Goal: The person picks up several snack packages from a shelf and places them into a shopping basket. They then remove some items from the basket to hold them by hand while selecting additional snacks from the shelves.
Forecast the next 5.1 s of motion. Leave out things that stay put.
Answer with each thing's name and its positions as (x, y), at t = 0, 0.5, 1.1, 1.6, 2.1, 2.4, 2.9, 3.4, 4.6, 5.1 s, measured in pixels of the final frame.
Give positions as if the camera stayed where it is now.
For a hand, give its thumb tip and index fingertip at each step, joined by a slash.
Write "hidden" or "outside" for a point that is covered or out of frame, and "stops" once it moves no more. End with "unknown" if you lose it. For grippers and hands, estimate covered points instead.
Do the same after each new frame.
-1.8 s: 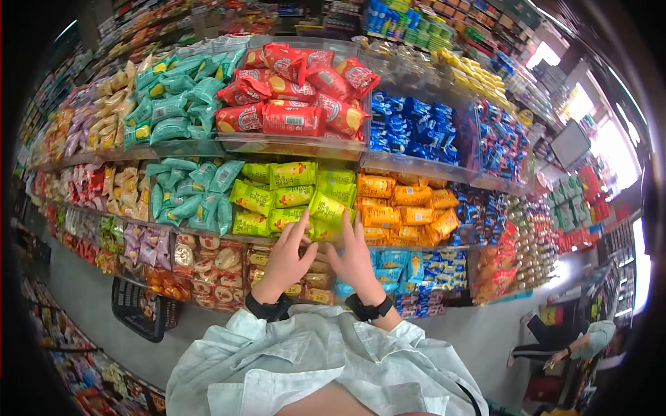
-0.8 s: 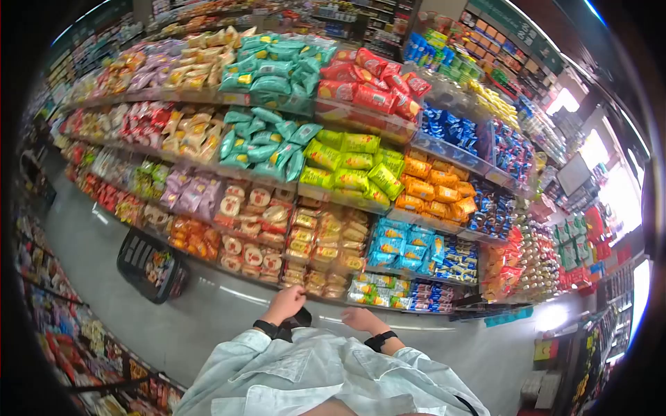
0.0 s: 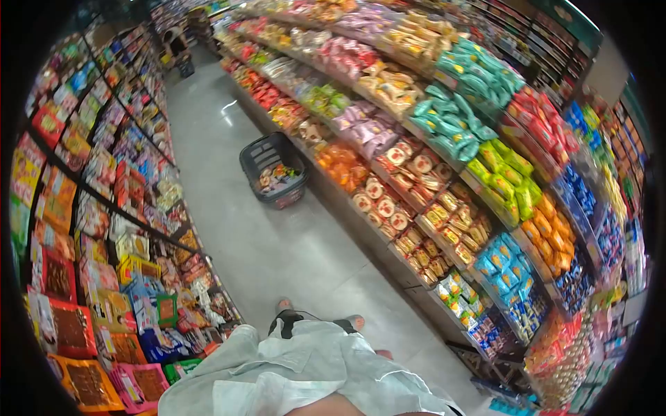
left hand: (261, 328)/(262, 331) (236, 340)/(238, 343) (204, 286)/(206, 290) (203, 270)/(205, 272) (188, 218)/(187, 221) (181, 163)/(181, 166) (183, 152)/(183, 155) (183, 38)/(188, 36) (151, 66)/(149, 64) (190, 60)/(193, 55)
right hand: (370, 356)/(371, 356) (334, 295)/(335, 296) (309, 270)/(313, 271) (243, 182)/(246, 185) (267, 180)/(266, 182) (246, 160)/(245, 162) (239, 117)/(240, 121) (202, 34)/(206, 33) (134, 84)/(137, 77) (150, 77)/(153, 71)

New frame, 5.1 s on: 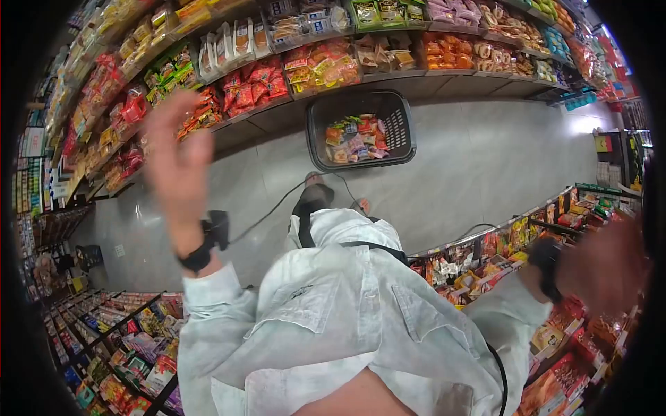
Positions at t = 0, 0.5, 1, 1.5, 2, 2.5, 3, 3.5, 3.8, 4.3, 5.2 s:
left hand: (209, 147)/(199, 118) (290, 198)/(292, 205) (316, 188)/(304, 183) (330, 185)/(309, 167) (330, 187)/(312, 170) stops
right hand: (601, 253)/(613, 231) (414, 231)/(413, 232) (397, 155)/(398, 157) (350, 147)/(351, 146) (347, 153)/(347, 148) (345, 147)/(346, 139) (356, 156)/(355, 146) (356, 156)/(356, 143) (355, 156)/(356, 141) (352, 155)/(352, 141) (364, 157)/(361, 145)

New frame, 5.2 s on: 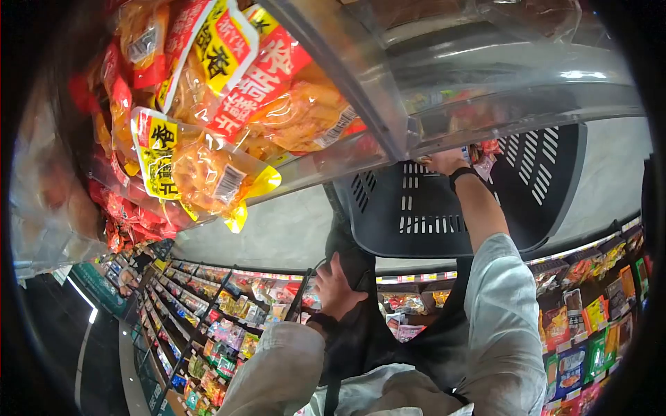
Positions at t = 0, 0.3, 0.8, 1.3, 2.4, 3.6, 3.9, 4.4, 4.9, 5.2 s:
lilac snack packet: hidden hidden (478, 166) outside outside hidden hidden hidden hidden hidden
round rice cracker in clear and red wrapper: hidden (422, 153) (475, 218) outside outside hidden hidden hidden hidden hidden
bread in clear wrapper with blue label: hidden (454, 147) (500, 197) outside outside hidden hidden hidden hidden hidden
left hand: (363, 296)/(334, 254) (362, 297)/(332, 254) (354, 290)/(320, 248) (316, 326)/(315, 286) outside unknown
right hand: (433, 166)/(428, 136) (432, 167)/(433, 134) (466, 236)/(501, 186) outside outside outside unknown

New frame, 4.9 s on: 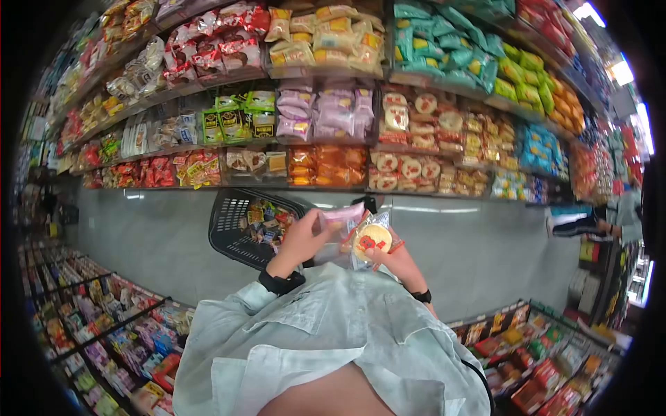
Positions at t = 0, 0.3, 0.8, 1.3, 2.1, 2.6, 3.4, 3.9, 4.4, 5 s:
lilac snack packet: (341, 218) (331, 142) (334, 103) (332, 120) stops
lilac snack packet: (346, 245) (358, 162) (379, 141) (367, 133) (370, 120) (366, 118) (364, 126) stops
round rice cracker in clear and red wrapper: (373, 241) (377, 169) (406, 151) (401, 153) (438, 136) (453, 143) (416, 159) (402, 192) (434, 218) (465, 229)
bread in clear wrapper with blue label: (375, 222) (378, 144) (400, 130) (387, 135) (432, 131) (447, 140) (409, 136) (387, 170) (424, 209) (459, 228)
left hand: (335, 227)/(327, 218) (331, 142)/(323, 143) (334, 96)/(315, 81) (353, 131)/(355, 121) (375, 126)/(364, 119) (372, 126)/(363, 119) (390, 160)/(379, 135) (380, 186)/(378, 167) (425, 215)/(407, 198) (465, 228)/(458, 210)
right hand: (366, 249)/(368, 224) (381, 169)/(375, 151) (401, 143)/(399, 139) (386, 143)/(394, 138) (441, 129)/(438, 123) (457, 139)/(450, 134) (412, 156)/(415, 135) (395, 189)/(398, 166) (440, 221)/(434, 203) (475, 234)/(468, 223)

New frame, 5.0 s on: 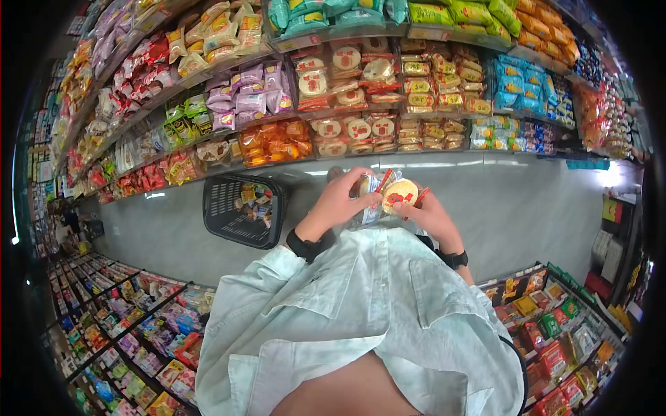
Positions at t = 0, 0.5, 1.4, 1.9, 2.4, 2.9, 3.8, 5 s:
round rice cracker in clear and red wrapper: (400, 196) (357, 135) (344, 85) (344, 85) (344, 85) (344, 85) (344, 85) hidden
bread in clear wrapper with blue label: (374, 198) (317, 137) (278, 121) (303, 139) (289, 138) (303, 131) (357, 189) (251, 344)
left hand: (378, 199)/(371, 177) (318, 134)/(310, 122) (272, 112)/(270, 109) (296, 133)/(289, 131) (280, 140)/(277, 137) (286, 133)/(293, 121) (332, 201)/(332, 203) (243, 352)/(251, 347)
right hand: (394, 204)/(393, 190) (347, 137)/(352, 131) (340, 86)/(344, 89) (326, 110)/(339, 87) (318, 113)/(326, 92) (313, 146)/(321, 127) (375, 202)/(375, 178) (264, 347)/(261, 337)

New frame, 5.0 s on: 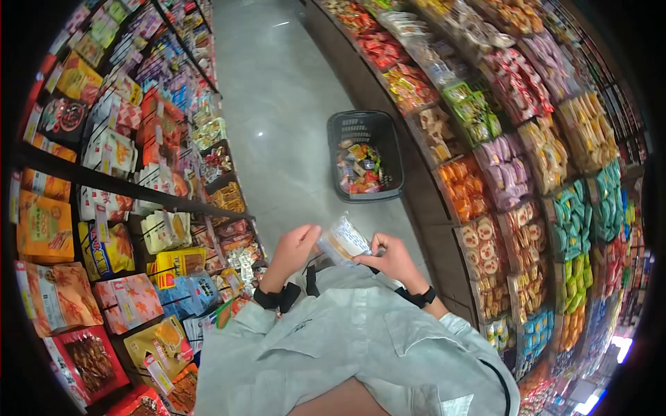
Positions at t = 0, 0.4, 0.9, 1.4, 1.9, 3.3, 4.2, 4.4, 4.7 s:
bread in clear wrapper with blue label: (344, 242) (284, 201) (253, 89) (256, 48) (273, 23) (402, 19) (439, 61) stops
left hand: (318, 230)/(319, 237) (259, 201)/(263, 194) (233, 96)/(234, 90) (241, 53)/(243, 51) (265, 24)/(266, 22) (391, 12)/(402, 16) (423, 59)/(429, 64) (426, 55)/(429, 60) (420, 40)/(422, 44)
right hand: (357, 262)/(381, 256) (300, 215)/(318, 201) (276, 98)/(280, 89) (275, 56)/(277, 50) (281, 28)/(282, 27) (394, 26)/(398, 30) (434, 58)/(441, 63) (435, 56)/(440, 61) (420, 54)/(424, 59)

